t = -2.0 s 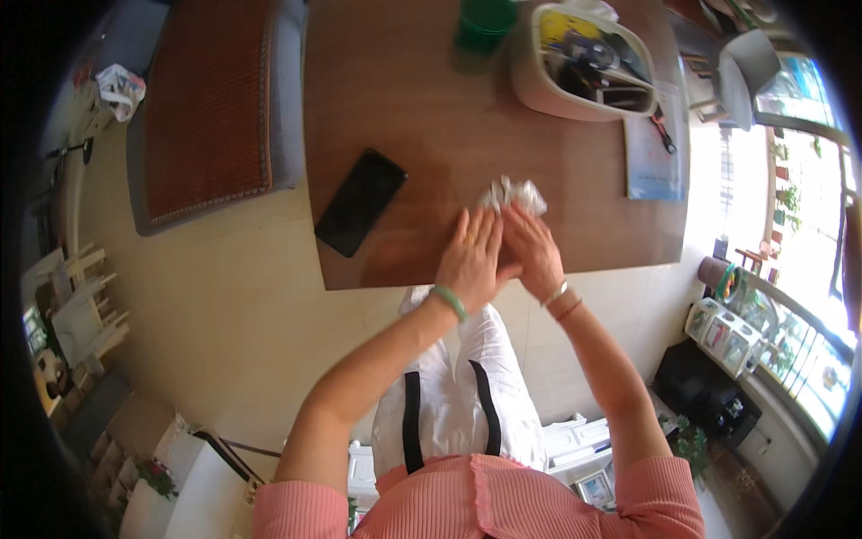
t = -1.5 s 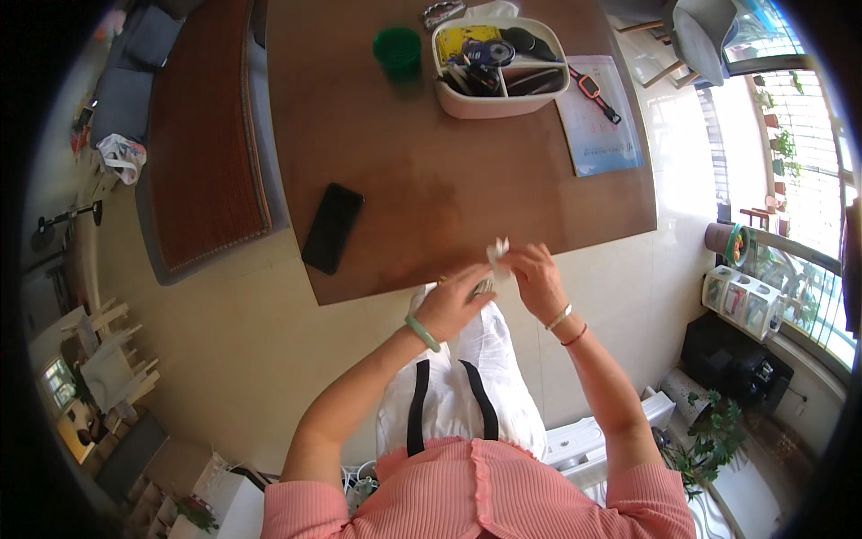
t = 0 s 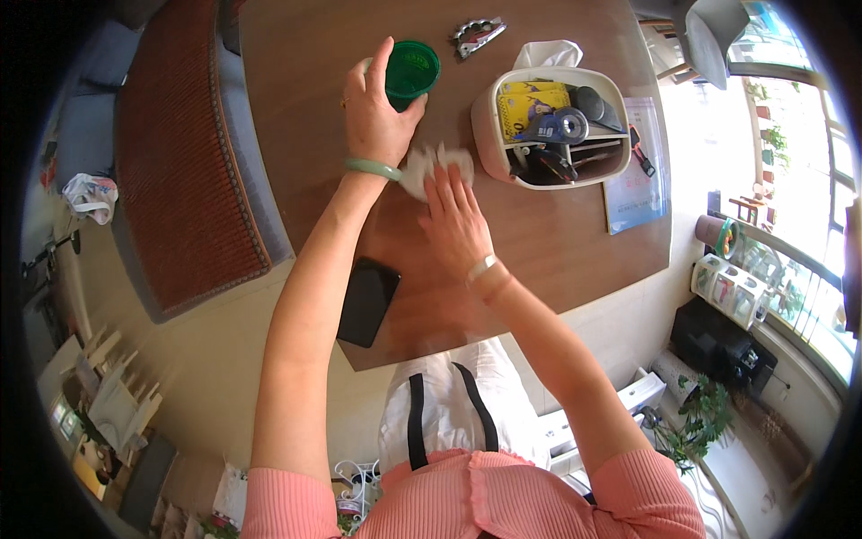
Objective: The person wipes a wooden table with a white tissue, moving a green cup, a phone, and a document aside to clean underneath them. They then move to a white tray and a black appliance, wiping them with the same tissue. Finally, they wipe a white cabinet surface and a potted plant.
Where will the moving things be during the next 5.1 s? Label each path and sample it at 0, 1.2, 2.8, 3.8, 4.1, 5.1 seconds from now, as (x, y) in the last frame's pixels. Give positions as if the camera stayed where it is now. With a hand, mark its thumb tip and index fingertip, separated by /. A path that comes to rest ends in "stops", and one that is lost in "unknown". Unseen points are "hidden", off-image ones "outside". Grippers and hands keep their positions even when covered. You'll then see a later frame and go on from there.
crumpled white tissue: (436, 170) (546, 194) (561, 151) (543, 167) (425, 188) (363, 166)
pink and white desk organizer: (552, 125) (540, 117) (518, 87) stops
left hand: (419, 91)/(389, 39) (461, 140)/(440, 114) (570, 188)/(560, 152) (539, 199)/(528, 162) (442, 232)/(414, 197) (399, 199)/(349, 176)
right hand: (426, 217)/(434, 175) (562, 176)/(573, 144) (548, 192)/(546, 151) (506, 200)/(520, 157) (417, 244)/(407, 199) (374, 220)/(347, 186)

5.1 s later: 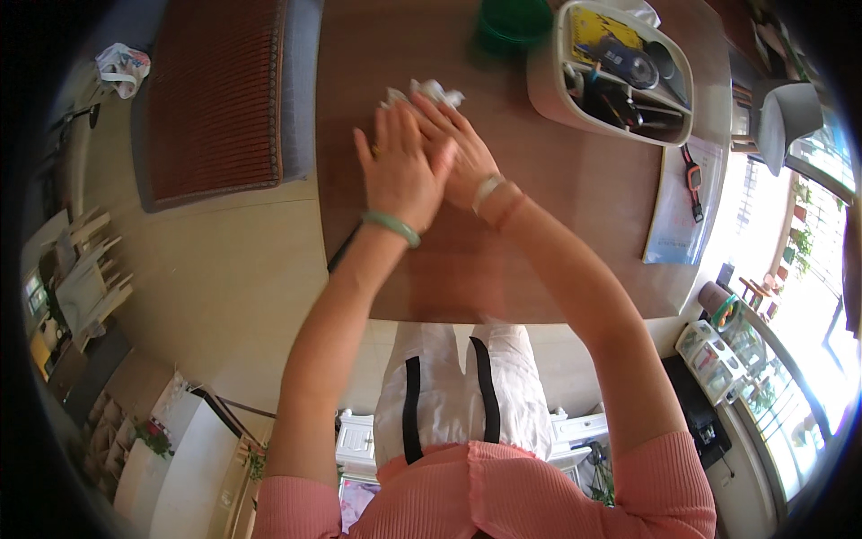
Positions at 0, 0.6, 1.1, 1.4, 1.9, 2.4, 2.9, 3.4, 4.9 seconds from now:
crumpled white tissue: (422, 100) (457, 82) (610, 255) (632, 277) (662, 268) (668, 259) (681, 279) (675, 290) (639, 196)
blue and white exercise book: (683, 202) (683, 202) (683, 202) (683, 202) (667, 189) (679, 195) (681, 199) (675, 207) (631, 86)
black and orange smartwatch: (694, 177) (694, 177) (694, 177) (694, 177) (694, 177) (697, 169) (697, 172) (691, 181) (642, 40)
left hand: (449, 147)/(404, 105) (475, 131)/(443, 83) (604, 305)/(605, 261) (627, 323)/(628, 282) (616, 193)/(590, 178) (648, 191)/(637, 183) (634, 199)/(617, 190) (622, 204)/(605, 196) (549, 54)/(551, 20)
right hand: (413, 160)/(397, 116) (440, 140)/(430, 98) (583, 291)/(597, 257) (608, 305)/(619, 277) (663, 277)/(672, 263) (677, 248)/(667, 237) (679, 251)/(675, 250) (674, 261)/(665, 247) (644, 153)/(630, 141)

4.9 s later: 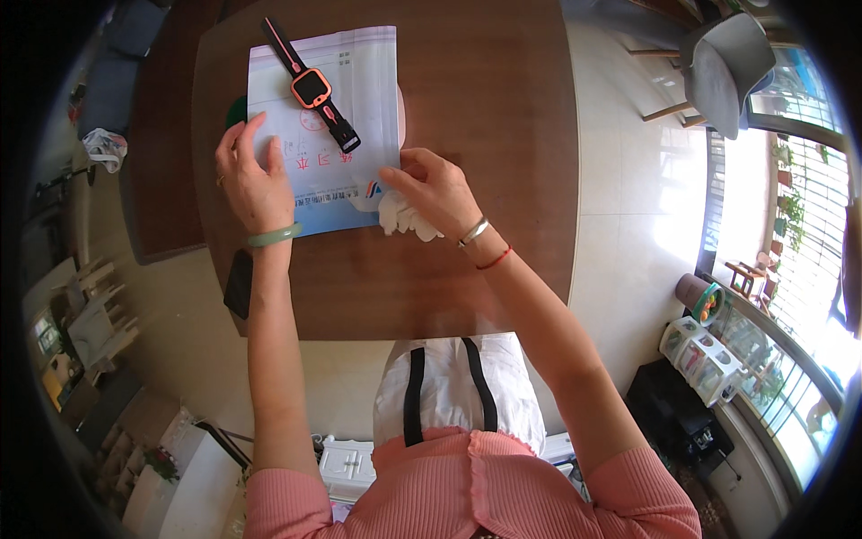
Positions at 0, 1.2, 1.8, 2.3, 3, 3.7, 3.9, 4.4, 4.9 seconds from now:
crumpled white tissue: (407, 216) (465, 96) (465, 286) (525, 158) (517, 201) (483, 37) (501, 40) (511, 8) outside
left hand: (271, 139)/(257, 117) (477, 191)/(454, 154) (513, 311)/(491, 273) (575, 171)/(558, 142) (564, 202)/(537, 182) (533, 38)/(503, 20) (558, 43)/(521, 23) outside outside
right hand: (386, 175)/(396, 164) (445, 130)/(446, 99) (474, 318)/(463, 284) (541, 199)/(527, 165) (542, 230)/(517, 211) (518, 72)/(486, 45) (540, 74)/(504, 54) (555, 25)/(518, 14) outside

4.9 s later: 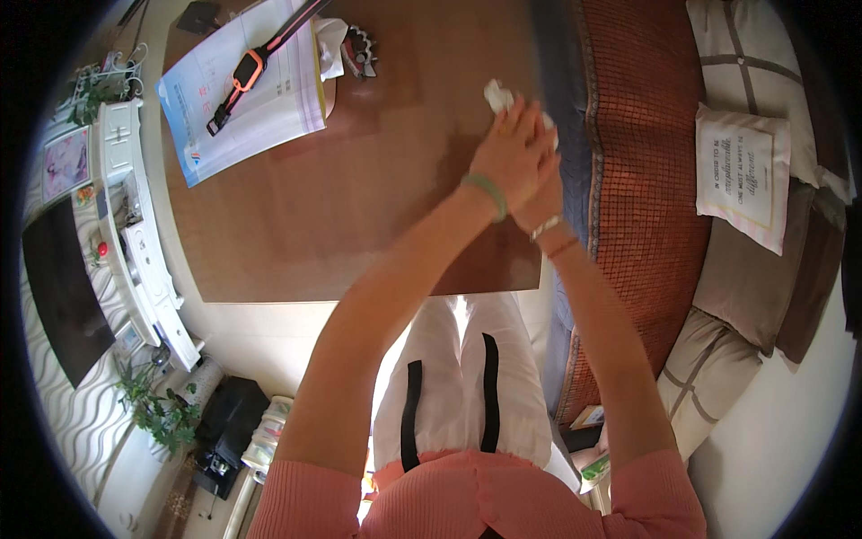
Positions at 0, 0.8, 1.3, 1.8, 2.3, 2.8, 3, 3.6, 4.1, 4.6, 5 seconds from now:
crumpled white tissue: (517, 110) (458, 248) outside outside outside outside outside (425, 242) (431, 260) (451, 142) (426, 123)
left hand: (550, 162)/(552, 129) (497, 298)/(484, 248) (468, 9)/outside outside outside outside outside (463, 268)/(445, 234) (407, 289)/(380, 273) (414, 233)/(406, 217) (472, 146)/(429, 118)
right hand: (495, 161)/(502, 116) (471, 290)/(454, 258) (442, 23)/outside outside outside outside (492, 18)/outside (451, 287)/(425, 253) (430, 247)/(421, 236) (484, 127)/(463, 100) (444, 169)/(420, 129)

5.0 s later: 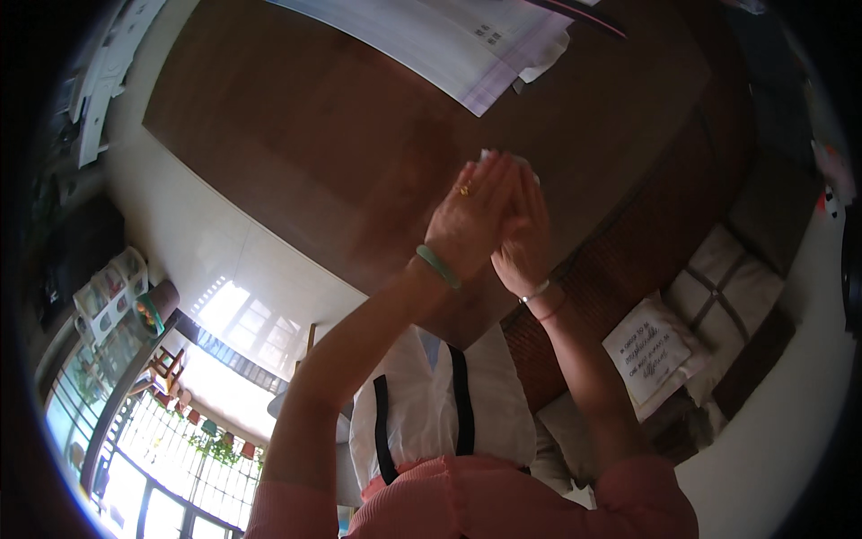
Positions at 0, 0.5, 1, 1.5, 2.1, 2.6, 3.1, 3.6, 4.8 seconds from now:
crumpled white tissue: (509, 167) (437, 181) (558, 152) (612, 49) (534, 93) (402, 250) (557, 84) (530, 208) (228, 143)
red and silver metal nutcracker: hidden hidden hidden (528, 63) (442, 111) (382, 74) stops
left hand: (522, 218)/(515, 166) (456, 237)/(437, 185) (564, 208)/(567, 162) (529, 102)/(543, 76) (425, 158)/(449, 127) (372, 140)/(396, 118) (586, 187)/(582, 132) (554, 293)/(565, 244) (265, 176)/(241, 140)
right hand: (485, 214)/(501, 167) (436, 240)/(432, 196) (547, 197)/(557, 168) (569, 44)/(595, 21) (477, 118)/(494, 81) (393, 298)/(379, 258) (551, 129)/(549, 90) (504, 261)/(518, 222) (258, 193)/(241, 160)

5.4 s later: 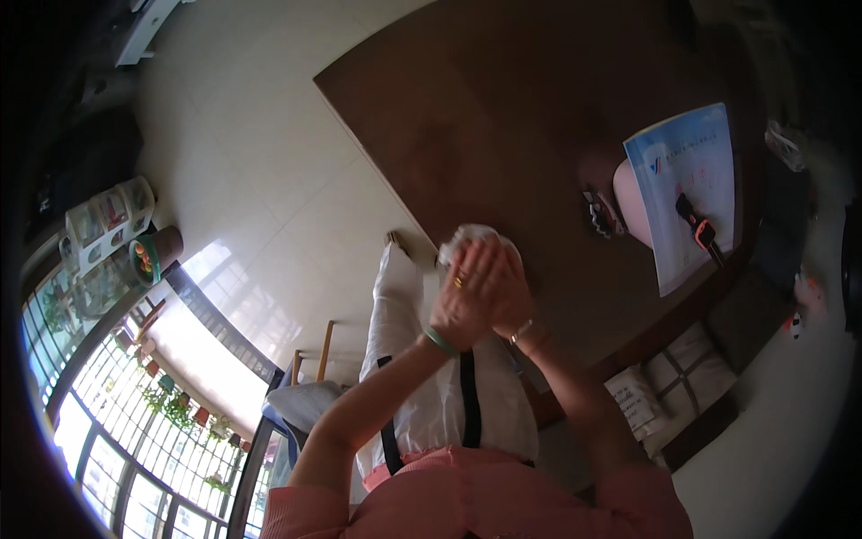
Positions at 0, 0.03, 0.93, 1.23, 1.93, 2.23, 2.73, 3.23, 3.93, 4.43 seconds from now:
crumpled white tissue: (475, 241) (467, 228) (351, 77) (244, 115) (112, 184) (99, 208) (79, 233) (67, 237) (78, 234) (78, 235)
left hand: (502, 297)/(501, 251) (494, 285)/(491, 237) (336, 105)/(333, 83) (224, 168)/(242, 162) (118, 213)/(135, 210) (106, 221)/(115, 213) (79, 239)/(82, 232) (87, 246)/(94, 246) (87, 241)/(94, 255) (87, 240)/(95, 254)
right hand: (467, 290)/(465, 253) (460, 278)/(456, 239) (359, 72)/(357, 61) (245, 100)/(250, 97) (110, 166)/(115, 170) (86, 199)/(89, 203) (74, 227)/(81, 225) (67, 232)/(66, 233) (83, 237)/(80, 241) (82, 239)/(80, 243)

